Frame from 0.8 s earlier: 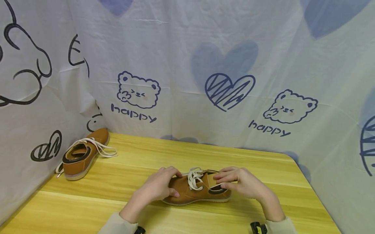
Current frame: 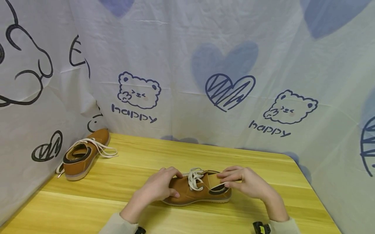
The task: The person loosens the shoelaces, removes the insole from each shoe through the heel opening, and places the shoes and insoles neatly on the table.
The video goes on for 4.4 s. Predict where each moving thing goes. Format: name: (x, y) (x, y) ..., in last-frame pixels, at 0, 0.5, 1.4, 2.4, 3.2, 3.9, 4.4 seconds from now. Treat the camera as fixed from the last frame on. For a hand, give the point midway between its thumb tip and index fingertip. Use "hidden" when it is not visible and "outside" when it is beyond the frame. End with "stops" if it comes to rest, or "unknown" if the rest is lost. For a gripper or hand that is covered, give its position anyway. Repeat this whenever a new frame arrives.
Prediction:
tan insole: (216, 181) (219, 181) (225, 181) (229, 182) (234, 183) (245, 180) (274, 166)
right hand: (218, 179) (222, 178) (232, 176) (243, 177) (254, 181) (267, 183) (283, 174)

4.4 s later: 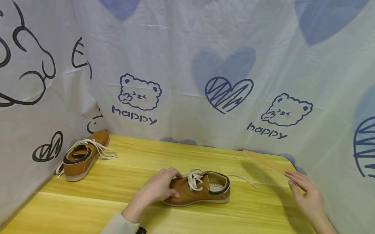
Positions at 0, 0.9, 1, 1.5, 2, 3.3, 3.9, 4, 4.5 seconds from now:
brown leather shoe: (196, 190) (195, 191) (195, 190) (196, 191) (196, 191) (196, 190) (198, 189) (197, 189) (203, 184)
tan insole: (272, 164) (291, 177) (291, 179) (292, 181) (296, 181) stops
left hand: (180, 184) (180, 184) (180, 184) (180, 184) (181, 184) (181, 184) (184, 185) (184, 183) (184, 173)
right hand: (280, 174) (291, 186) (287, 190) (284, 190) (275, 167) (208, 178) (208, 179) (209, 179) (214, 180)

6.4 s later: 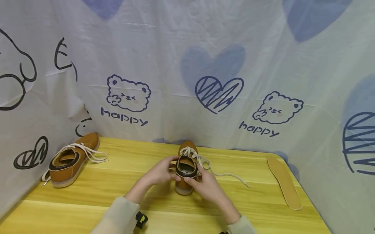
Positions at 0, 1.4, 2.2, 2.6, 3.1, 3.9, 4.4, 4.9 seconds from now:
brown leather shoe: (73, 161) (73, 161) (74, 161) (76, 162) (88, 167) (123, 179) (142, 185) (158, 190)
white shoelace: (83, 149) hidden (84, 149) (87, 150) (99, 155) (132, 166) (147, 170) (159, 174)
left hand: (180, 165) (102, 144) (78, 147) (80, 150) (92, 155) (126, 168) (146, 176) (154, 185)
right hand: (188, 167) (190, 166) (190, 166) (191, 166) (191, 165) (191, 159) (183, 161) (171, 174)

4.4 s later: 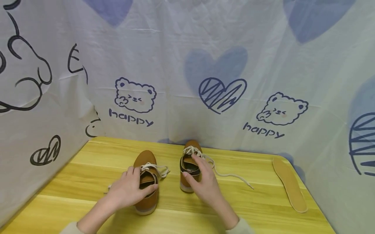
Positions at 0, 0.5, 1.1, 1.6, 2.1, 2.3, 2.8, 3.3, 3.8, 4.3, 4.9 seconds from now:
brown leather shoe: (146, 182) (162, 187) (164, 188) (173, 195) (188, 204) (191, 206) stops
white shoelace: (152, 168) (163, 173) (163, 175) (165, 190) (184, 199) (187, 200) (188, 198) (187, 197) (188, 196) (189, 192) (189, 189)
left hand: (150, 174) (158, 183) (158, 182) (165, 180) (180, 193) (182, 195) (180, 195) (178, 194) (175, 193) (180, 195) (179, 195)
right hand: (186, 161) (175, 172) (171, 183) (182, 186) (199, 192) (196, 184) (187, 183) (183, 184) (186, 182) (186, 175) (188, 172)

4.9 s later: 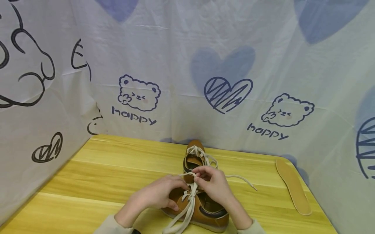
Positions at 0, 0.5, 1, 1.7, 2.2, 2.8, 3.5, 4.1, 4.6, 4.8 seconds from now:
right hand: (192, 172) (194, 169) (196, 167) (195, 174) (197, 182) (200, 173) (202, 170) (207, 165) (210, 162) (212, 161)

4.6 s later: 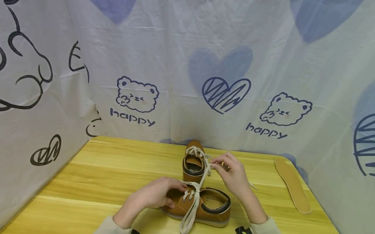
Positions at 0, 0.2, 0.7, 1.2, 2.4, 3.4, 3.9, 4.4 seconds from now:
right hand: (209, 162) (211, 161) (213, 159) (215, 158) (223, 155) (230, 152) (237, 150) (242, 148)

